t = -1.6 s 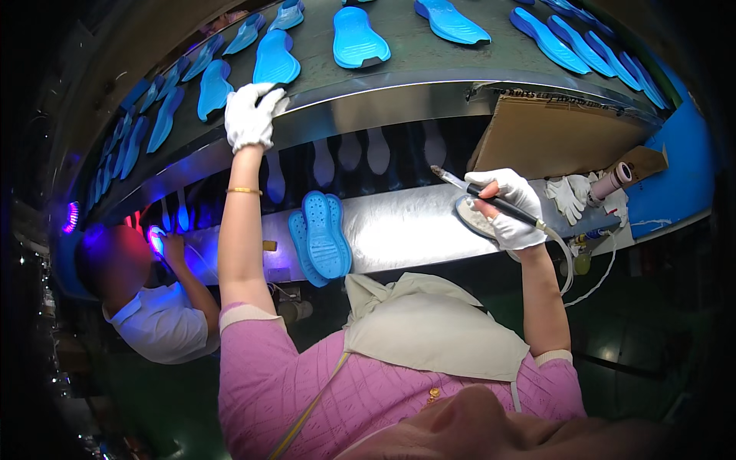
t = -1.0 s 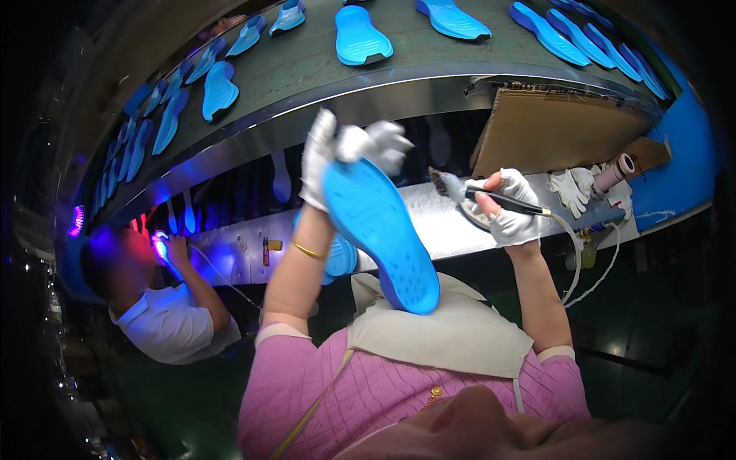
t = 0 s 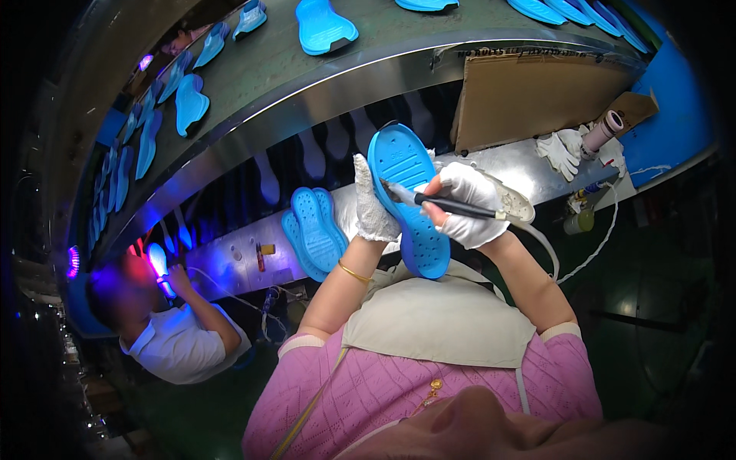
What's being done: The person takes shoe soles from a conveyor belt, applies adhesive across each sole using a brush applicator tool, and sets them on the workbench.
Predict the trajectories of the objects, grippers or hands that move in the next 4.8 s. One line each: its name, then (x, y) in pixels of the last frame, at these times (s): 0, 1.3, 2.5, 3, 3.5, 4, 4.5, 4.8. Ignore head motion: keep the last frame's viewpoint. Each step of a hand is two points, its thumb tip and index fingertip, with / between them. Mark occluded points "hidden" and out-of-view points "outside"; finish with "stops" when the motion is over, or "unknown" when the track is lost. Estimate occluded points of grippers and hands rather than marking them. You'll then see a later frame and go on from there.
brush applicator with hose: (443, 204) (449, 208) (457, 205) (465, 202) (457, 210) (431, 243) (459, 213) (433, 239)
blue shoe sole: (412, 200) (342, 150) (398, 170) (378, 204) (412, 206) (385, 181) (393, 169) (389, 143)
left hand: (351, 157)/(409, 145) (289, 184)/(377, 123) (403, 135)/(415, 151) (351, 172)/(392, 176) (364, 175)/(414, 169) (342, 160)/(398, 146) (329, 178)/(413, 154) (337, 167)/(405, 137)
right hand: (426, 203)/(431, 194) (439, 220)/(443, 206) (441, 214)/(444, 214) (452, 209)/(458, 195) (437, 213)/(447, 202) (419, 244)/(419, 232) (446, 216)/(450, 207) (422, 244)/(427, 238)

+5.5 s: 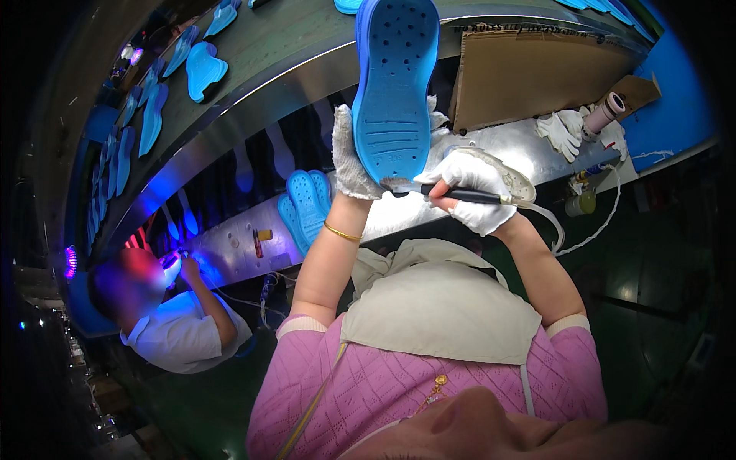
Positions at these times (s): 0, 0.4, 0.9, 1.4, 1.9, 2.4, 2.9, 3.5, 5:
brush applicator with hose: (447, 192) (444, 181) (458, 168) (500, 128) (474, 181) (459, 192) (435, 195) (446, 174) (456, 138)
blue shoe sole: (393, 87) (426, 105) (445, 140) (443, 144) (425, 134) (420, 132) (429, 128) (416, 128) (301, 6)
left hand: (333, 107)/(404, 89) (371, 90)/(422, 97) (423, 104)/(441, 129) (413, 107)/(448, 134) (400, 98)/(436, 116) (396, 104)/(431, 116) (402, 105)/(437, 118) (374, 118)/(426, 119) (314, 45)/(346, 44)
right hand: (438, 201)/(441, 195) (439, 189)/(441, 182) (448, 191)/(448, 181) (487, 130)/(491, 124) (467, 192)/(468, 189) (451, 208)/(452, 198) (447, 194)/(440, 187) (433, 173)/(439, 167) (443, 150)/(450, 141)

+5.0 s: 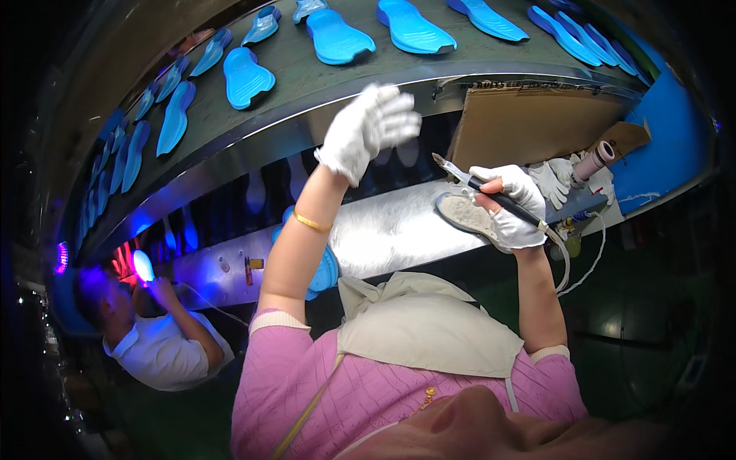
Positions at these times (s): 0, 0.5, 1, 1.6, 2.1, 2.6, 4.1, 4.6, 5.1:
brush applicator with hose: (486, 190) (460, 208) (473, 219) (502, 212) (525, 230) (475, 222) (458, 246) (465, 270) (458, 261)
blue shoe sole: (246, 77) (248, 77) (229, 111) (229, 111) (229, 111) (232, 113) (424, 248) (428, 247) (378, 197)
blue shoe sole: (321, 260) (321, 260) (316, 258) (290, 160) (344, 54) (397, 80) stops
left hand: (367, 86)/(391, 89) (264, 109)/(253, 97) (304, 233)/(288, 222) (274, 159)/(278, 132) (319, 59)/(312, 55) (237, 142)/(230, 135) (368, 198)/(425, 191) (394, 231)/(435, 225) (326, 215)/(406, 164)
right hand: (474, 199)/(483, 192) (451, 217)/(457, 208) (464, 227)/(470, 217) (492, 218)/(499, 209) (511, 236)/(522, 228) (470, 229)/(475, 221) (443, 251)/(450, 242) (458, 276)/(460, 266) (448, 268)/(452, 259)

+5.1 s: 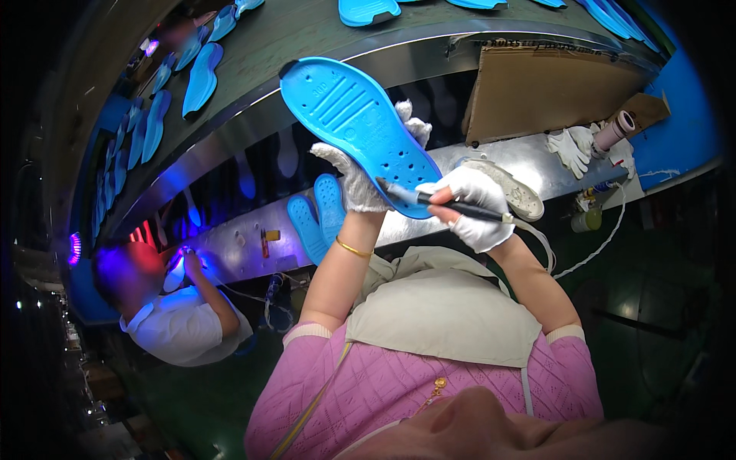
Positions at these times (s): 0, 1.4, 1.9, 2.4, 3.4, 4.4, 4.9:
brush applicator with hose: (445, 204) (463, 184) (482, 175) (466, 169) (478, 191) (456, 219) (439, 202)
blue shoe sole: (360, 135) (416, 143) (404, 169) (433, 175) (423, 139) (396, 104) (432, 127)
left hand: (306, 156)/(391, 103) (419, 100)/(430, 122) (374, 145)/(415, 146) (390, 144)/(440, 142) (365, 148)/(435, 130) (338, 115)/(410, 101) (387, 101)/(427, 117)
right hand: (435, 210)/(439, 201) (456, 193)/(459, 189) (470, 177)/(478, 165) (456, 177)/(463, 163) (464, 198)/(469, 190) (450, 227)/(452, 217) (435, 216)/(434, 209)

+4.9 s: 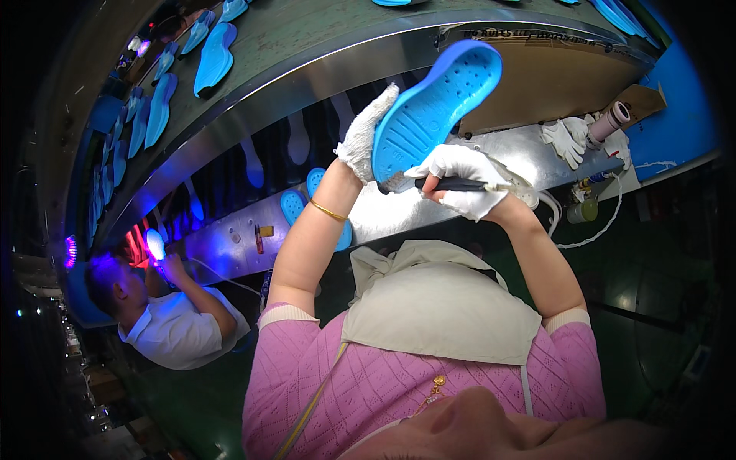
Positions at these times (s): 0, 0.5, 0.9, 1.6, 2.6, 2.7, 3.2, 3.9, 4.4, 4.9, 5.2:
brush applicator with hose: (440, 184) (464, 171) (464, 165) (471, 179) (461, 169) (462, 168) (459, 171) (464, 182) (470, 186) (502, 169) (509, 174)
blue shoe sole: (432, 110) (445, 147) (457, 144) (419, 133) (359, 195) (358, 212) stops
blue shoe sole: (329, 209) (329, 209) (329, 209) (329, 209) (329, 209) (329, 209) (317, 217) (324, 218) (326, 217) (310, 38) outside
left hand: (387, 87)/(427, 103) (430, 107)/(444, 131) (417, 107)/(452, 133) (379, 120)/(426, 125) (345, 196)/(365, 192) (339, 203)/(341, 199) (324, 201)/(301, 197) (335, 198)/(301, 201) (336, 199)/(295, 195) (332, 11)/outside (306, 25)/(278, 11)
right hand: (437, 198)/(436, 190) (454, 189)/(456, 181) (461, 171)/(466, 159) (470, 177)/(468, 171) (454, 166)/(458, 160) (450, 168)/(454, 162) (448, 171)/(452, 164) (452, 183)/(456, 178) (462, 185)/(466, 178) (501, 166)/(503, 162) (502, 171)/(506, 164)

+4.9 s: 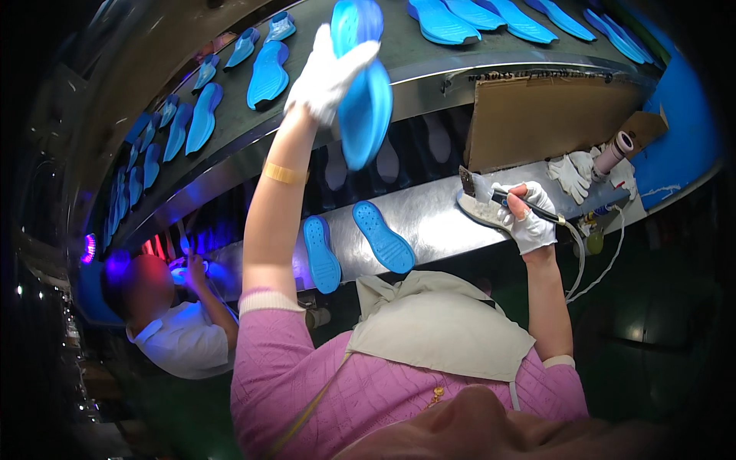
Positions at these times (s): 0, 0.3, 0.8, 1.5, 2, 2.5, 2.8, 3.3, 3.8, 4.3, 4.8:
brush applicator with hose: (511, 201) (517, 206) (474, 188) (479, 197) (490, 198) (487, 203) (468, 205) (469, 214) (439, 197) (435, 219) (447, 246)
blue shoe sole: (361, 83) (383, 34) stops
blue shoe sole: (322, 254) (322, 254) (322, 254) (332, 249) (292, 70) (323, 65) stops
blue shoe sole: (268, 75) (268, 75) (262, 78) (238, 108) (238, 108) (249, 97) (234, 126) (376, 250) (426, 233) (406, 229) (409, 228)
left hand: (374, 56)/(327, 33) (347, 63)/(321, 45) (273, 104)/(260, 97) (341, 244)/(307, 230) (321, 53)/(285, 39) (262, 135)/(254, 121) (212, 158)/(215, 149) (319, 186)/(379, 175) (371, 194)/(418, 182) (352, 186)/(410, 177) (373, 216)/(419, 210)
right hand: (510, 198)/(512, 195) (511, 204)/(515, 197) (472, 188)/(475, 184) (478, 196)/(481, 192) (491, 198)/(493, 193) (484, 205)/(489, 196) (462, 214)/(468, 201) (460, 218)/(470, 206) (430, 198)/(439, 187) (426, 229)/(431, 216) (440, 250)/(446, 242)

